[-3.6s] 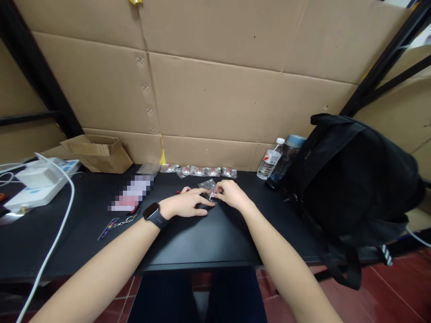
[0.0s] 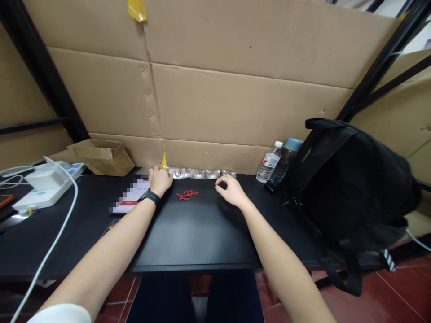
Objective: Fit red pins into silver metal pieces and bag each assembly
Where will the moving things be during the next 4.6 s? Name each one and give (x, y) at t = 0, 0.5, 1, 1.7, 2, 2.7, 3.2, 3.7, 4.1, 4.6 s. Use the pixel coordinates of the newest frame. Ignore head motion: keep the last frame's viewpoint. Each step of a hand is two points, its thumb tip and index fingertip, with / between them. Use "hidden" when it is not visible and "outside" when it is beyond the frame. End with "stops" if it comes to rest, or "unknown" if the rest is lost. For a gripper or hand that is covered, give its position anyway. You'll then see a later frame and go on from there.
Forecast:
round silver metal piece: hidden hidden hidden hidden hidden (230, 192) (231, 192) (231, 192) (225, 186) (211, 184)
left hand: (173, 173)/(169, 175) (181, 181)/(179, 179) (166, 173)/(164, 168) (152, 177)/(157, 172) (152, 179)/(158, 171) (156, 166)/(158, 156) (199, 196)/(200, 194) (199, 190)/(199, 193) (201, 186)/(201, 187) (203, 185)/(205, 177)
right hand: (217, 187)/(217, 186) (217, 188)/(216, 188) (220, 188)/(218, 188) (222, 189)/(221, 188) (223, 189)/(221, 188) (229, 186)/(227, 185) (232, 198)/(230, 189) (231, 198)/(228, 190) (225, 192)/(224, 185) (212, 192)/(212, 179)

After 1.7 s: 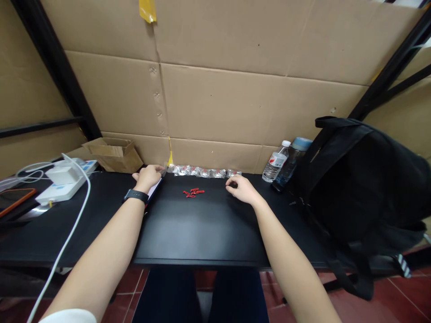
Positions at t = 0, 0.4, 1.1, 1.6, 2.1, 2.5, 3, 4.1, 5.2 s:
round silver metal piece: hidden hidden (236, 191) (236, 191) (237, 191) (230, 185) (217, 183) (213, 182) (212, 182)
left hand: (159, 175)/(164, 170) (160, 177)/(166, 169) (164, 164)/(166, 155) (205, 194)/(206, 193) (205, 189)/(205, 191) (207, 184)/(207, 186) (209, 184)/(211, 176) (209, 183)/(211, 179) (208, 184)/(210, 180)
right hand: (228, 188)/(227, 187) (229, 188)/(227, 187) (235, 185)/(233, 184) (237, 197)/(235, 188) (237, 197)/(234, 190) (231, 191)/(230, 184) (218, 190)/(218, 178) (214, 191)/(216, 177) (210, 193)/(215, 178)

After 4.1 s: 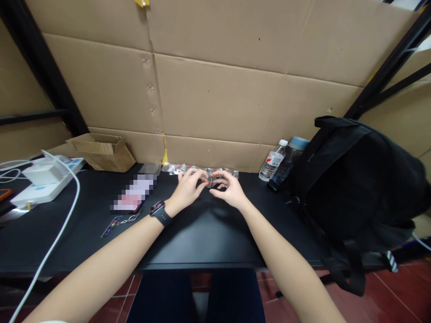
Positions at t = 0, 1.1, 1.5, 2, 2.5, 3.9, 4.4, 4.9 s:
round silver metal piece: (211, 182) (209, 181) (209, 182) (211, 184) (209, 183) (218, 203) stops
round silver metal piece: hidden hidden hidden hidden hidden (233, 192) (233, 190) (223, 183)
small red pin: (207, 182) (206, 183) (207, 185) (208, 186) (209, 188) (219, 202) stops
left hand: (207, 182)/(208, 179) (206, 183)/(207, 180) (205, 184)/(207, 182) (207, 185)/(208, 183) (211, 191)/(212, 178) (191, 187)/(190, 189) (193, 187)/(191, 190) (198, 181)/(198, 183)
right hand: (211, 191)/(213, 176) (208, 193)/(212, 178) (208, 193)/(213, 179) (212, 187)/(211, 187) (214, 188)/(214, 191) (232, 197)/(229, 189) (234, 196)/(230, 187) (225, 190)/(223, 182)

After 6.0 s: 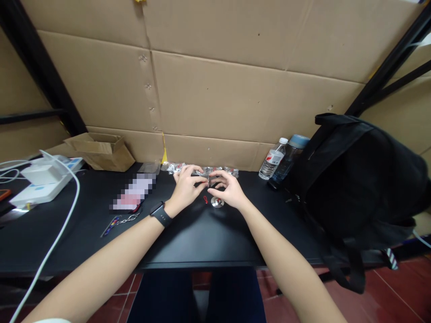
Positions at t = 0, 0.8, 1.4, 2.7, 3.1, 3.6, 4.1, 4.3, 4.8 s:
round silver metal piece: (218, 202) (218, 202) (218, 202) (218, 202) (216, 201) (213, 198) (207, 181) stops
round silver metal piece: (209, 182) (209, 182) (212, 187) (233, 191) (232, 190) (233, 189) (214, 182) stops
small red pin: (207, 182) (210, 184) (212, 185) (234, 188) (235, 187) (236, 186) hidden hidden hidden
left hand: (206, 182)/(208, 183) (206, 182)/(207, 184) (209, 187)/(210, 181) (217, 200)/(225, 195) (215, 198)/(217, 201) (212, 193)/(211, 196) (208, 178)/(208, 180) stops
right hand: (209, 190)/(211, 176) (210, 183)/(210, 186) (217, 182)/(217, 185) (236, 187)/(237, 188) (236, 189)/(233, 189) (237, 186)/(235, 188) (213, 181)/(215, 181) (213, 181)/(216, 177) (215, 186)/(212, 173)

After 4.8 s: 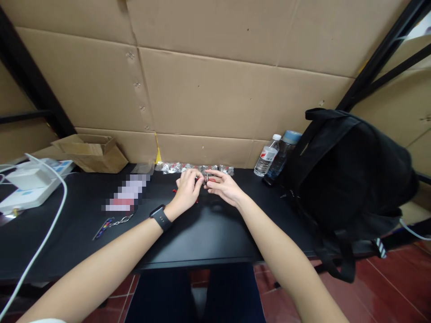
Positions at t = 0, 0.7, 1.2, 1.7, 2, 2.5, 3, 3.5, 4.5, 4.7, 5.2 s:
round silver metal piece: (204, 179) (228, 175) (226, 178) (222, 191) (221, 194) (212, 193) (208, 184) stops
round silver metal piece: (207, 179) (230, 175) (228, 179) (223, 191) (223, 193) (212, 193) (208, 184) (208, 185) stops
left hand: (203, 178)/(203, 180) (210, 196)/(215, 197) (210, 201)/(212, 201) (210, 207)/(215, 198) (209, 208)/(213, 203) (209, 207)/(215, 203) (205, 206)/(211, 204) (203, 195)/(205, 186) (198, 187)/(203, 179) (198, 187)/(204, 185) (203, 189)/(203, 186)
right hand: (209, 184)/(206, 172) (226, 181)/(223, 170) (225, 185)/(220, 174) (221, 200)/(218, 194) (219, 202)/(221, 195) (216, 195)/(214, 194) (210, 187)/(209, 182) (213, 190)/(212, 187) (213, 186)/(207, 182) (214, 188)/(206, 185) (210, 184)/(208, 186)

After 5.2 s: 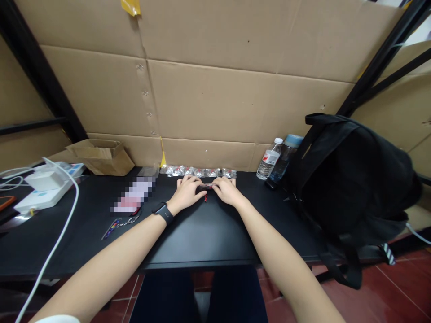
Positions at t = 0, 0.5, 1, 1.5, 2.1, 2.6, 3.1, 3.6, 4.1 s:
small clear plastic bag: (207, 187) (208, 181) (207, 172) (216, 175) (219, 175) (220, 175) (220, 175) (220, 175) hidden
round silver metal piece: (207, 187) (208, 181) (209, 172) (218, 174) (219, 175) (220, 175) (220, 175) (220, 175) hidden
round silver metal piece: (207, 187) (208, 181) (209, 172) (218, 174) (219, 175) (220, 175) (220, 175) (220, 175) hidden
round silver metal piece: (229, 193) (229, 193) (229, 193) (229, 193) (229, 193) (230, 191) (229, 188) (226, 183) (205, 182)
small red pin: hidden (207, 182) (211, 171) (218, 172) hidden hidden hidden hidden hidden
small red pin: (205, 197) (205, 197) (205, 197) (205, 197) (205, 197) (206, 199) (208, 192) (205, 186) (203, 182)
left hand: (206, 192)/(205, 188) (202, 178)/(200, 181) (201, 177)/(201, 178) (202, 184)/(199, 187) (188, 188)/(188, 189) (208, 201)/(205, 199) (205, 192)/(205, 194) (204, 186)/(204, 187) (204, 182)/(205, 182)
right hand: (213, 186)/(211, 189) (208, 190)/(210, 177) (213, 176)/(217, 173) (221, 176)/(222, 175) (226, 177)/(223, 175) (229, 197)/(225, 186) (231, 193)/(228, 185) (228, 189)/(225, 181) (207, 190)/(208, 176)

